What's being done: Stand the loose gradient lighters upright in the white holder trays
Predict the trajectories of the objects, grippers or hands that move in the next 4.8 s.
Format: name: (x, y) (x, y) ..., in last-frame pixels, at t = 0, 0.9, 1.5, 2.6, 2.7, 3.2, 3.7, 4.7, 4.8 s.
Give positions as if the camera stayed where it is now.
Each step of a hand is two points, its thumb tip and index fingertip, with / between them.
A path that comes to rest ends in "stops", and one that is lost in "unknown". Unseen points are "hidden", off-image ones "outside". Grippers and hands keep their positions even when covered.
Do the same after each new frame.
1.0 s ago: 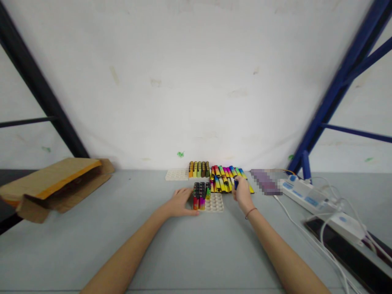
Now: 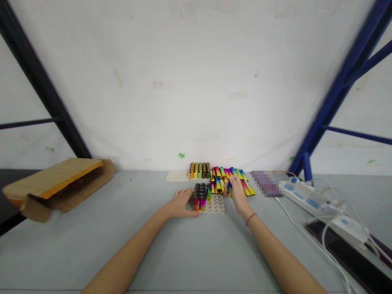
white holder tray with dark-capped lighters: (209, 203) (209, 203) (207, 204) (189, 199) (189, 199) (189, 199) (189, 200) (202, 201) (203, 202)
blue-gold gradient lighter: (230, 187) (211, 196) (208, 198) (190, 193) (191, 193) (190, 193) (190, 193) (203, 195) (204, 196)
magenta-gold gradient lighter: (213, 187) hidden hidden (214, 197) (214, 197) (212, 201) (214, 188) (230, 190) (232, 191)
left hand: (199, 216)/(198, 192) (199, 215)/(199, 192) (196, 216)/(197, 193) (183, 208)/(186, 191) (182, 208)/(186, 191) (181, 208)/(185, 191) (182, 208)/(185, 192) (197, 213)/(196, 190) (196, 213)/(195, 190)
right hand: (233, 176)/(227, 185) (212, 194)/(209, 191) (213, 193)/(206, 190) (213, 200)/(218, 206) (213, 198)/(219, 205) (213, 202)/(218, 209) (215, 193)/(212, 190) (230, 179)/(227, 193) (233, 180)/(231, 193)

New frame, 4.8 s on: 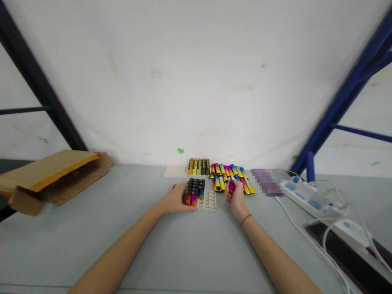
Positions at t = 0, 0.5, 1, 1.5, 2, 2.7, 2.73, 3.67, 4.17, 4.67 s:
magenta-gold gradient lighter: (232, 189) (234, 189) (232, 189) (230, 188) (225, 188) (204, 197) stops
silver-gold gradient lighter: hidden hidden hidden hidden (248, 188) (248, 188) (248, 188) (248, 188) (248, 187) (247, 179)

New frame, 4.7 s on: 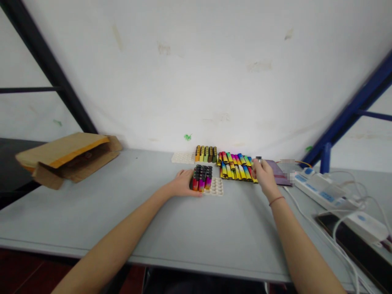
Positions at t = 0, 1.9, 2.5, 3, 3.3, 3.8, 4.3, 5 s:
silver-gold gradient lighter: (258, 164) (232, 174) (209, 185) stops
red-gold gradient lighter: (252, 174) (252, 174) (252, 174) (252, 174) (252, 172) (254, 168) (236, 171) hidden
right hand: (254, 159)/(256, 166) (233, 166)/(231, 172) (211, 185)/(210, 180) (254, 169)/(251, 171) (251, 172)/(253, 178) (251, 169)/(251, 168) (237, 165)/(235, 171) unknown

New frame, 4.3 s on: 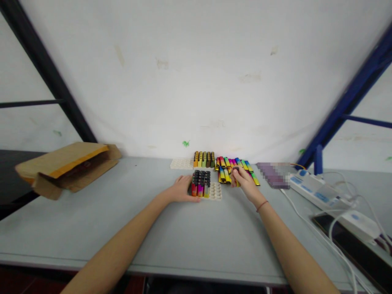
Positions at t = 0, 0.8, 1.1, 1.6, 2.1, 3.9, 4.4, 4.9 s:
red-gold gradient lighter: (233, 176) hidden hidden hidden hidden (213, 178) stops

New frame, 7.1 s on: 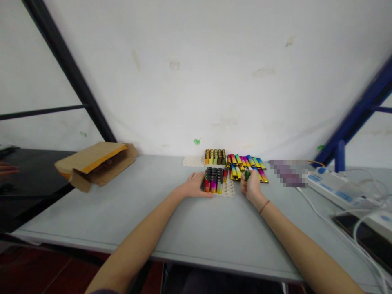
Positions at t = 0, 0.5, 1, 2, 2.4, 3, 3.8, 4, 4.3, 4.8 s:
green-gold gradient lighter: (247, 176) (246, 176) (233, 173) (225, 178) stops
blue-gold gradient lighter: hidden hidden hidden (256, 171) (257, 173) (256, 167) (246, 176) (247, 176) (248, 176) (250, 175)
right hand: (250, 167)/(246, 177) (249, 167)/(245, 178) (233, 169)/(231, 169) (250, 169)/(250, 168) (257, 172)/(260, 176) (251, 166)/(252, 166) (247, 167)/(244, 176) (249, 166)/(246, 176) (249, 168)/(247, 176) (251, 168)/(249, 176)

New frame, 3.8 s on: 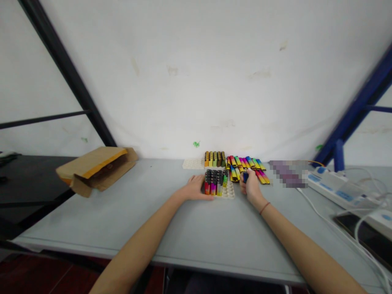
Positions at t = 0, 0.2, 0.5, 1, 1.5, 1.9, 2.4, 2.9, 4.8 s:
blue-gold gradient lighter: (246, 178) (247, 178) (248, 177) (250, 177) (230, 177) (227, 181) stops
right hand: (247, 169)/(244, 178) (249, 168)/(245, 177) (249, 169)/(246, 177) (251, 170)/(249, 177) (230, 174)/(228, 173) (227, 180)/(225, 176) (266, 171)/(267, 171) (260, 175)/(263, 179) unknown

